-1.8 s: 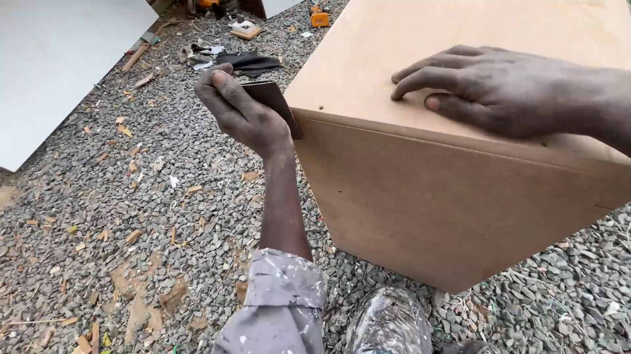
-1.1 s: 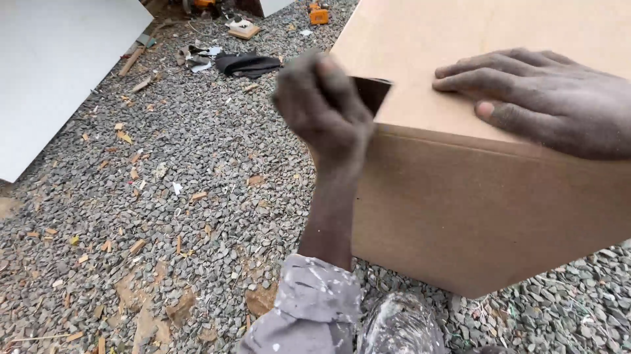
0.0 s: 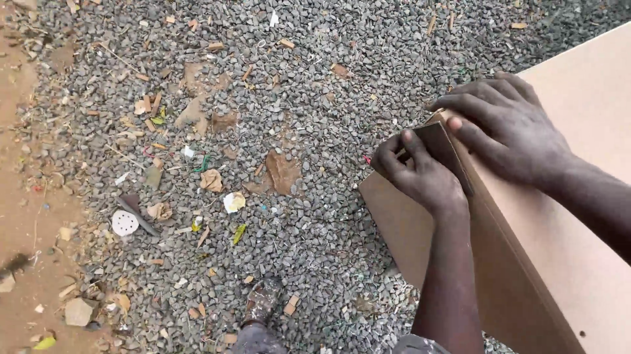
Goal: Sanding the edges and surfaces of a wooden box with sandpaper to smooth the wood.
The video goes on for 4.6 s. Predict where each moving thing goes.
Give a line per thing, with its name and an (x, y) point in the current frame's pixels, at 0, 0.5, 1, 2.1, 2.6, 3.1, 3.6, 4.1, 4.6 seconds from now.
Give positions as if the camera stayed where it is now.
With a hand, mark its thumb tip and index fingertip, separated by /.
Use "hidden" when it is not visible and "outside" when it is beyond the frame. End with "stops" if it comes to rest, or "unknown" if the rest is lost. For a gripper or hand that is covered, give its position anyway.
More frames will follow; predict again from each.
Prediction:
folded dark sandpaper: (442, 154) (439, 174) (426, 171) (447, 189) (445, 189) (410, 124) (458, 200) (442, 170) (442, 145)
left hand: (408, 137)/(408, 137) (483, 197)/(456, 164) (464, 194)/(437, 158) (490, 221)/(463, 182) (482, 217)/(457, 179) (441, 157)/(419, 125) (500, 237)/(476, 199) (476, 199)/(455, 161) (463, 179)/(471, 149)
right hand: (455, 124)/(443, 108) (448, 119)/(432, 110) (440, 120)/(435, 118) (441, 117)/(428, 118) (438, 117)/(431, 119) (439, 117)/(432, 117) (434, 109)/(429, 111) (464, 95)/(434, 96) (499, 72)/(451, 72)

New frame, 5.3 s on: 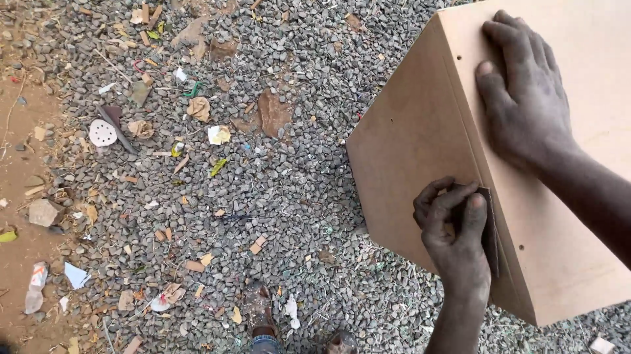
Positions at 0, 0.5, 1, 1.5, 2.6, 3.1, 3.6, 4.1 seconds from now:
folded dark sandpaper: (479, 226) (453, 209) (449, 192) (441, 157) (435, 131) (447, 158) (452, 197) (427, 87)
left hand: (484, 201)/(479, 192) (460, 217)/(462, 200) (487, 230)/(466, 187) (473, 181)/(450, 147) (466, 149)/(445, 118) (482, 187)/(460, 149) (488, 225)/(465, 191) (461, 101)/(436, 75)
right hand: (486, 69)/(490, 28) (464, 144)/(468, 99) (469, 146)/(460, 103) (473, 143)/(463, 102) (477, 148)/(463, 110) (482, 141)/(468, 104) (470, 84)/(468, 53) (455, 50)/(440, 30)

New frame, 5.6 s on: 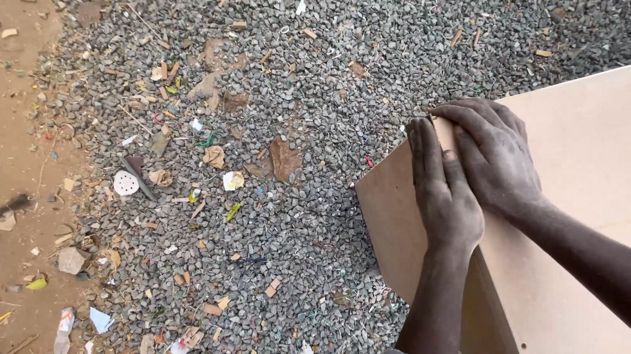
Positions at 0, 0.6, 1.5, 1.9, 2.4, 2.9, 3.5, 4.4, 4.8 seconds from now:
folded dark sandpaper: (422, 132) (434, 150) (444, 182) (455, 179) (498, 296) (504, 342) (457, 286) (455, 256) (452, 284)
left hand: (448, 156)/(428, 124) (464, 172)/(444, 141) (471, 198)/(449, 159) (482, 218)/(466, 173) (533, 319)/(563, 321) outside (431, 256)/(446, 272) (428, 242)/(440, 239) (417, 271)/(424, 271)
right hand: (458, 132)/(441, 112) (463, 119)/(448, 104) (456, 114)/(440, 101) (469, 110)/(449, 94) (516, 96)/(482, 68) (475, 125)/(452, 125) (499, 283)/(497, 235) (501, 277)/(483, 231) (484, 274)/(469, 230)

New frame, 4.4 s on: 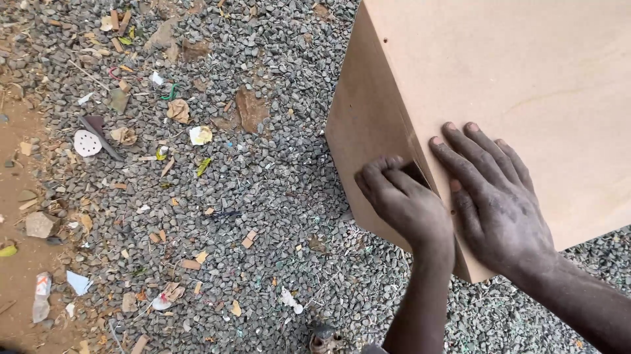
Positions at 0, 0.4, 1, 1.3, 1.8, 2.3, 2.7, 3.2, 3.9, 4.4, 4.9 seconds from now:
folded dark sandpaper: (416, 177) (411, 202) (378, 125) (386, 145) (387, 134) (387, 118) (417, 231) (417, 237) (437, 268) (407, 199) (395, 187)
left hand: (390, 167)/(401, 162) (378, 193)/(385, 193) (344, 119)/(352, 115) (357, 137)/(366, 131) (361, 131)/(374, 128) (337, 103)/(346, 107) (431, 248)/(420, 221) (429, 248)/(397, 218) (443, 246)/(418, 218) (396, 179)/(381, 159) (404, 173)/(364, 156)
right hand: (454, 184)/(439, 145) (439, 183)/(425, 144) (442, 194)/(425, 155) (440, 192)/(425, 153) (446, 190)/(432, 150) (448, 182)/(434, 145) (445, 181)/(431, 146) (455, 169)/(438, 136) (428, 135)/(443, 82) (414, 144)/(432, 87) (412, 139)/(430, 83)

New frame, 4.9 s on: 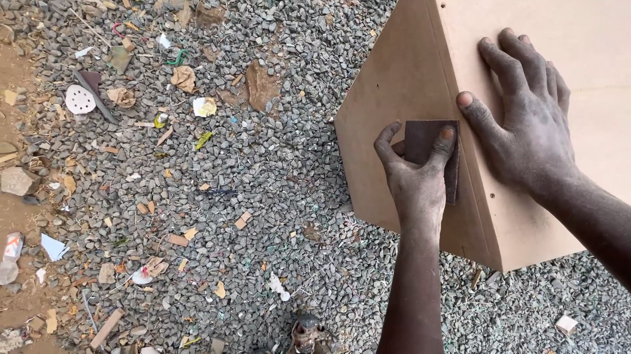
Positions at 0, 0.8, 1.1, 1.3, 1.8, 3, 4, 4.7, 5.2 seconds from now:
folded dark sandpaper: (432, 155) (453, 196) (440, 160) (437, 158) (431, 140) (447, 194) (429, 113) (428, 99) (451, 176)
left hand: (449, 135)/(397, 125) (470, 176)/(421, 159) (461, 140)/(409, 131) (453, 137)/(414, 132) (448, 122)/(409, 117) (463, 172)/(425, 162) (438, 90)/(407, 99) (444, 76)/(406, 84) (471, 156)/(425, 151)
right hand: (462, 101)/(484, 47) (465, 97)/(486, 43) (465, 101)/(483, 48) (464, 101)/(480, 52) (464, 106)/(480, 57) (469, 98)/(481, 49) (459, 79)/(482, 48) (481, 52)/(455, 32) (483, 42)/(458, 25)

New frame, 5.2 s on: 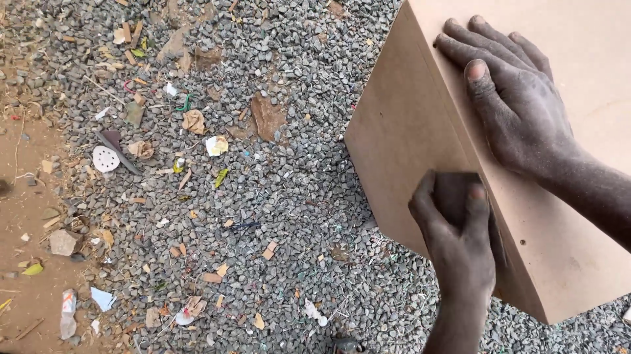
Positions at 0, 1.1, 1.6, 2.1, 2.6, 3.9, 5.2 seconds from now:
folded dark sandpaper: (465, 206) (464, 208) (477, 248) (483, 269) (410, 322) (490, 166) (483, 109)
left hand: (482, 189)/(433, 176) (484, 194)/(423, 169) (495, 240)/(451, 206) (504, 267)/(457, 229) (383, 286)/(402, 276) (504, 127)/(521, 115) (475, 73)/(484, 56)
right hand: (467, 75)/(441, 48) (447, 76)/(440, 34) (443, 81)/(436, 46) (449, 80)/(439, 45) (453, 64)/(443, 41) (561, 273)/(568, 236) (574, 292)/(577, 243)

